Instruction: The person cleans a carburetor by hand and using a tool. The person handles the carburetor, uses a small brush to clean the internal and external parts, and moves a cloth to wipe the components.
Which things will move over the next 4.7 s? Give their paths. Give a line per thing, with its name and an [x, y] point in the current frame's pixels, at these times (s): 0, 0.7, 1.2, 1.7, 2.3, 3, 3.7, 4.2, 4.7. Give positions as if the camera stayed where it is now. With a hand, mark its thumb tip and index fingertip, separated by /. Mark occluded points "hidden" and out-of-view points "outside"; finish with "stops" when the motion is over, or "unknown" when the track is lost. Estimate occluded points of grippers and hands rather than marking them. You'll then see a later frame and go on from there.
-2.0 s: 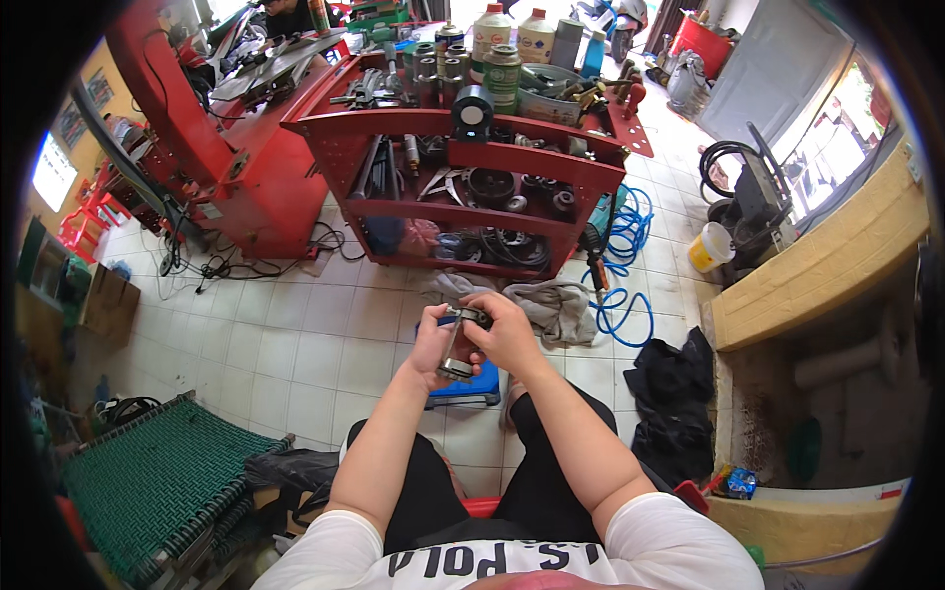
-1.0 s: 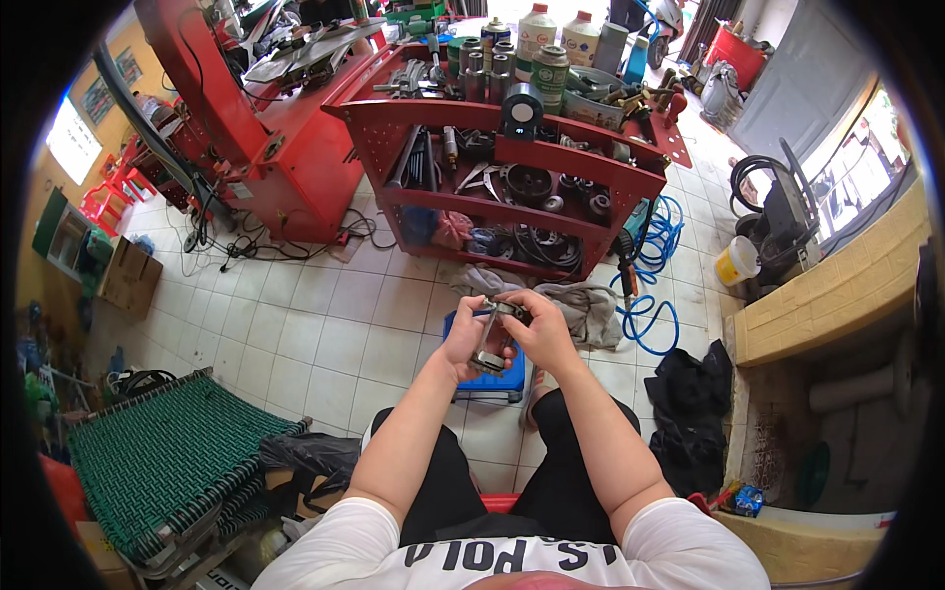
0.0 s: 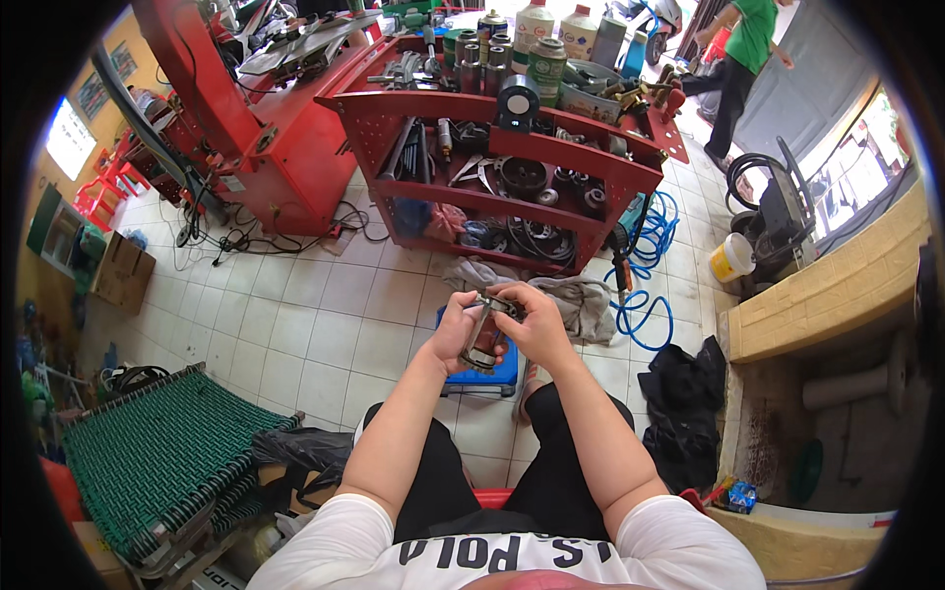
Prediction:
left hand: [471, 289]/[511, 317] [492, 289]/[493, 292] [488, 289]/[489, 287] [486, 288]/[486, 295] [489, 288]/[495, 289] stops

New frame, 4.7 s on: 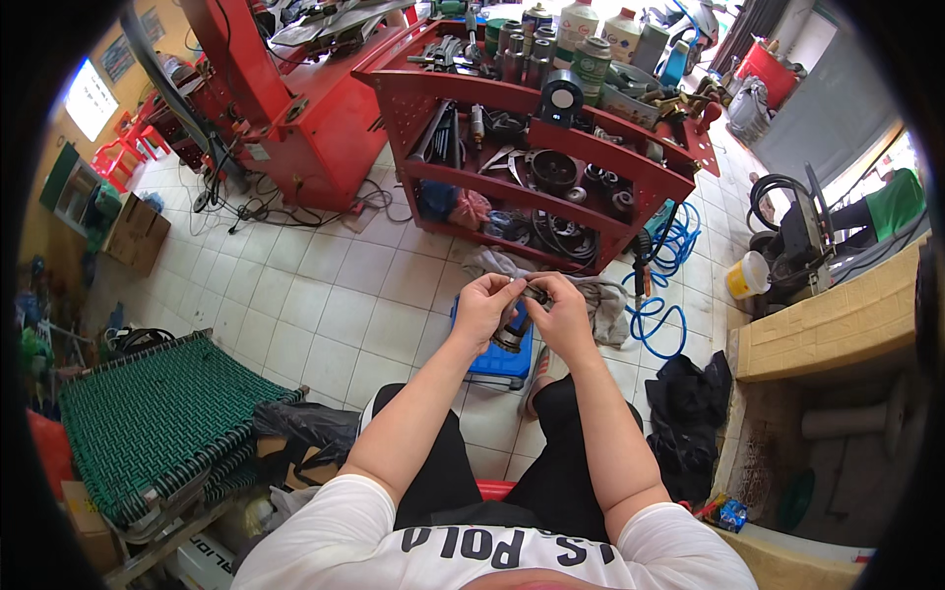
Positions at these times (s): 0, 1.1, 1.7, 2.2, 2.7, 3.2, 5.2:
left hand: [520, 282]/[514, 284] [507, 271]/[503, 276] [507, 277]/[510, 272] [500, 277]/[501, 274] [504, 279]/[505, 274] [500, 274]/[502, 272] [503, 283]/[503, 279]

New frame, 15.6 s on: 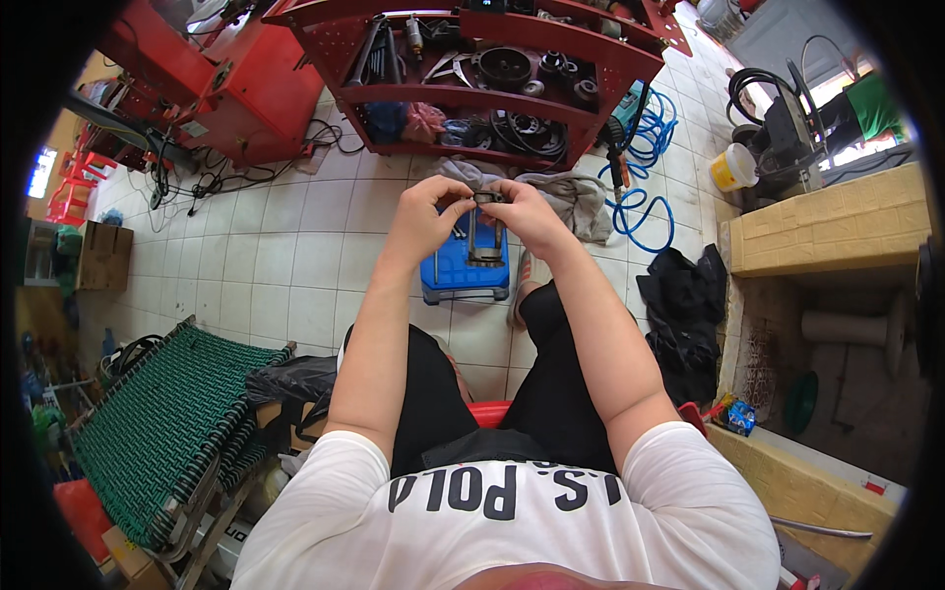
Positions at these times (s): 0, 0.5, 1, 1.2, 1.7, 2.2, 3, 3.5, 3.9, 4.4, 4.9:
cylindrical metal carburetor part: [486, 229] [491, 227] [490, 228] [491, 228] [490, 228] [489, 225] [458, 205] [393, 180] [400, 184] [410, 179] [420, 188]
small silver bolt: hidden [460, 231] [460, 231] [460, 231] [460, 231] [460, 231] [460, 231] [460, 231] [460, 231] [469, 232] [470, 141]
left hand: [471, 200]/[466, 198] [467, 204]/[464, 204] [468, 206]/[465, 201] [467, 205]/[464, 202] [468, 203]/[464, 200] [466, 193]/[467, 200] [441, 160]/[476, 188] [349, 171]/[395, 166] [358, 163]/[405, 166] [371, 156]/[419, 161] [399, 154]/[431, 164]
right hand: [480, 206]/[476, 199] [480, 207]/[486, 196] [481, 209]/[486, 196] [483, 209]/[487, 195] [482, 209]/[487, 196] [481, 205]/[487, 191] [488, 184]/[491, 158] [464, 234]/[479, 220] [465, 243]/[478, 227] [470, 234]/[479, 222] [481, 147]/[487, 138]

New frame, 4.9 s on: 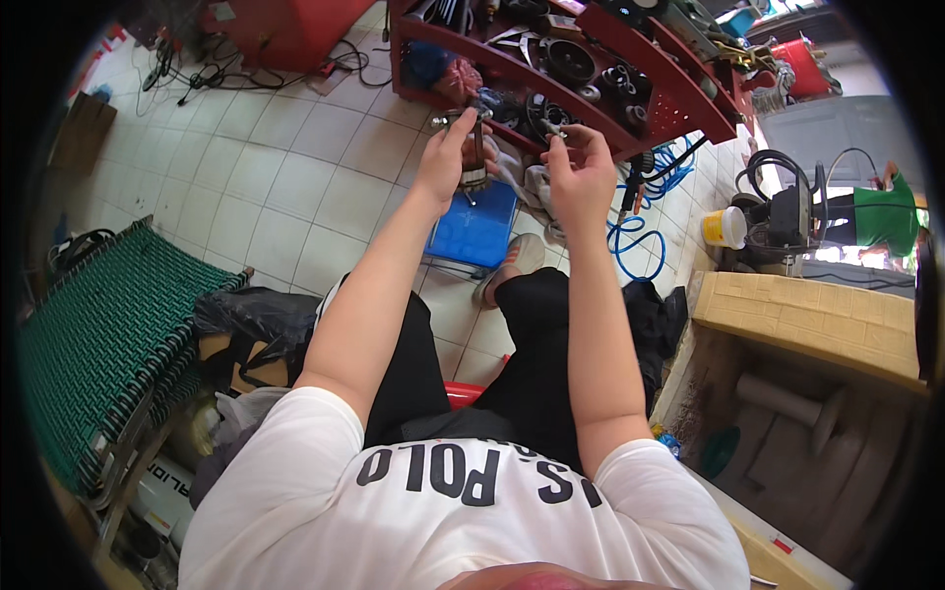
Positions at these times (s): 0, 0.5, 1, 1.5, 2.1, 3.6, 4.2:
cylindrical metal carburetor part: [471, 152] [493, 167] [486, 160] [485, 148] stops
small silver bolt: [555, 131] [545, 159] [533, 158] [536, 160] [544, 166] [536, 157] [531, 159]
left hand: [468, 110]/[489, 133] [500, 138]/[508, 164] [500, 140]/[504, 158] [508, 154]/[500, 145] [514, 158]/[497, 148] [511, 152]/[498, 152] [513, 156]/[496, 158]
right hand: [555, 139]/[561, 132] [535, 169]/[541, 155] [524, 171]/[531, 156] [539, 162]/[536, 164] [554, 153]/[532, 171] [535, 164]/[538, 165] [530, 168]/[534, 173]

